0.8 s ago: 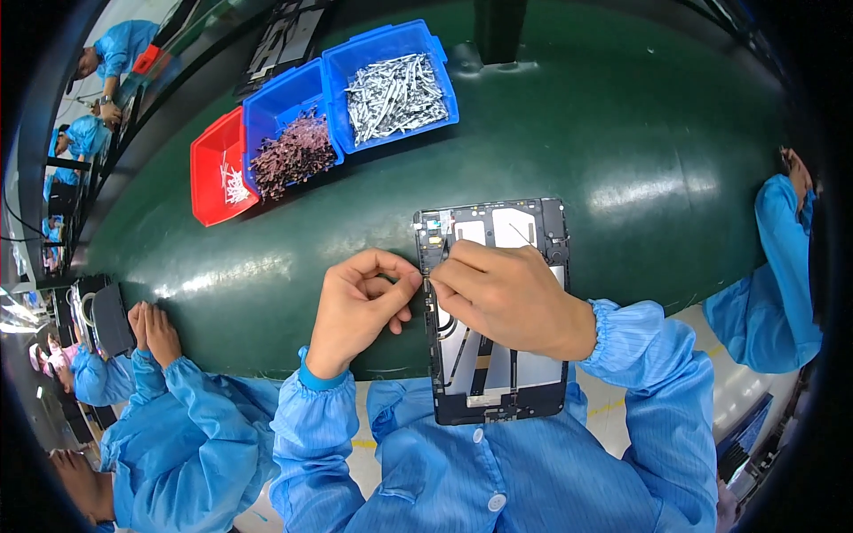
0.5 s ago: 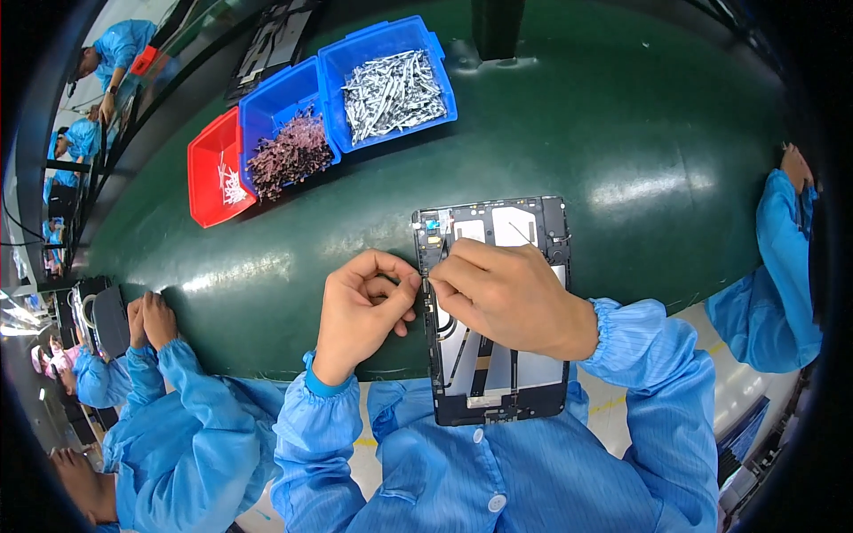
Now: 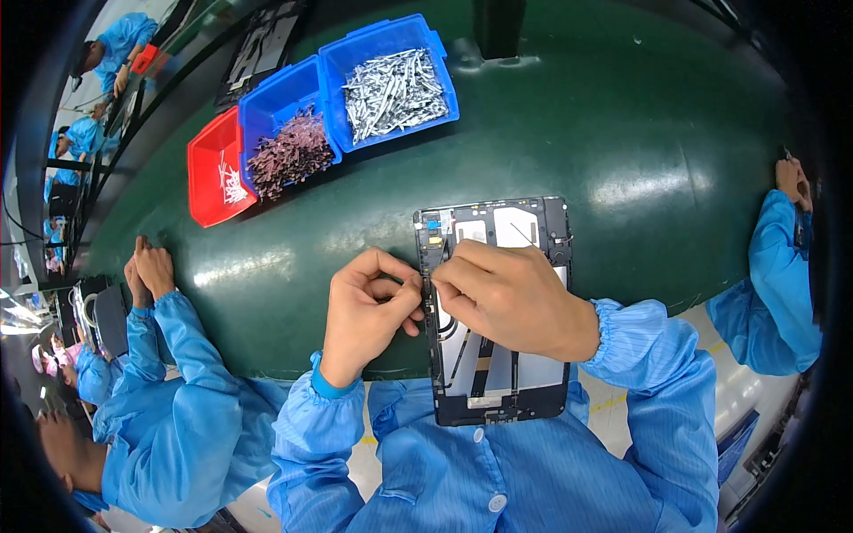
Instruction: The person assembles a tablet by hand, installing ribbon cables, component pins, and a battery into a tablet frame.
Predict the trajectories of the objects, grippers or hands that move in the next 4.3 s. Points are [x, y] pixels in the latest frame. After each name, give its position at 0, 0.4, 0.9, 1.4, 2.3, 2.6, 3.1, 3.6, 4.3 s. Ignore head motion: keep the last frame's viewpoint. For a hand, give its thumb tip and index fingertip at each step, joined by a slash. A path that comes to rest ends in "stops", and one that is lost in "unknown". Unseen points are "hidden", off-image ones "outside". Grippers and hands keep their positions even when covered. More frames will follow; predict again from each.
black tablet frame on foam pad: [494, 312] [494, 312] [494, 312] [494, 312] [494, 312] [494, 312] [494, 312] [494, 312] [475, 339]
small silver flex cable strip: hidden hidden hidden hidden [411, 250] [416, 250] [414, 277] [506, 264] [521, 283]
left hand: [419, 284]/[413, 281] [426, 277]/[415, 269] [429, 267]/[414, 264] [421, 258]/[410, 262] [406, 299]/[421, 277] [418, 297]/[431, 290] [396, 261]/[404, 267] [253, 218]/[249, 205] [461, 336]/[470, 320]
right hand: [452, 289]/[453, 283] [467, 284]/[473, 278] [413, 110]/[412, 105] [399, 99]/[395, 98] [428, 251]/[430, 262] [426, 258]/[430, 266] [438, 280]/[442, 269] [516, 263]/[520, 260] [529, 291]/[530, 289]

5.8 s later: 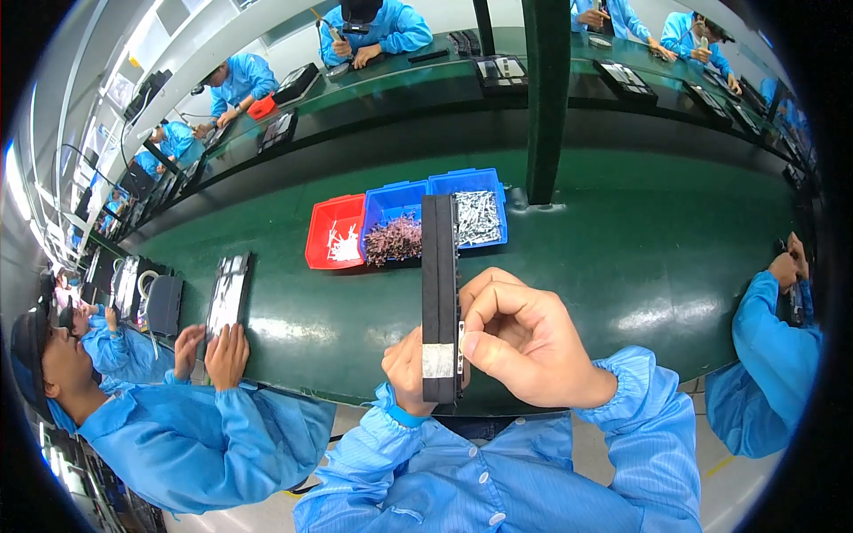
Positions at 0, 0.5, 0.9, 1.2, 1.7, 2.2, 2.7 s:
black tablet frame on foam pad: [441, 298] [444, 301] [446, 302] [447, 299] [451, 301] [458, 301] [459, 301]
small silver flex cable strip: [461, 344] [465, 344] [465, 346] [469, 345] [472, 345] [478, 344] [480, 345]
left hand: [457, 348]/[445, 330] [460, 351]/[443, 317] [456, 350]/[442, 317] [451, 343]/[438, 308] [465, 346]/[453, 338] [468, 346]/[439, 297] [464, 341]/[442, 299]
right hand: [463, 349]/[470, 344] [470, 347]/[475, 345] [470, 345]/[473, 343] [475, 327]/[472, 325] [475, 346]/[474, 308] [477, 361]/[480, 298] [482, 352]/[479, 290]

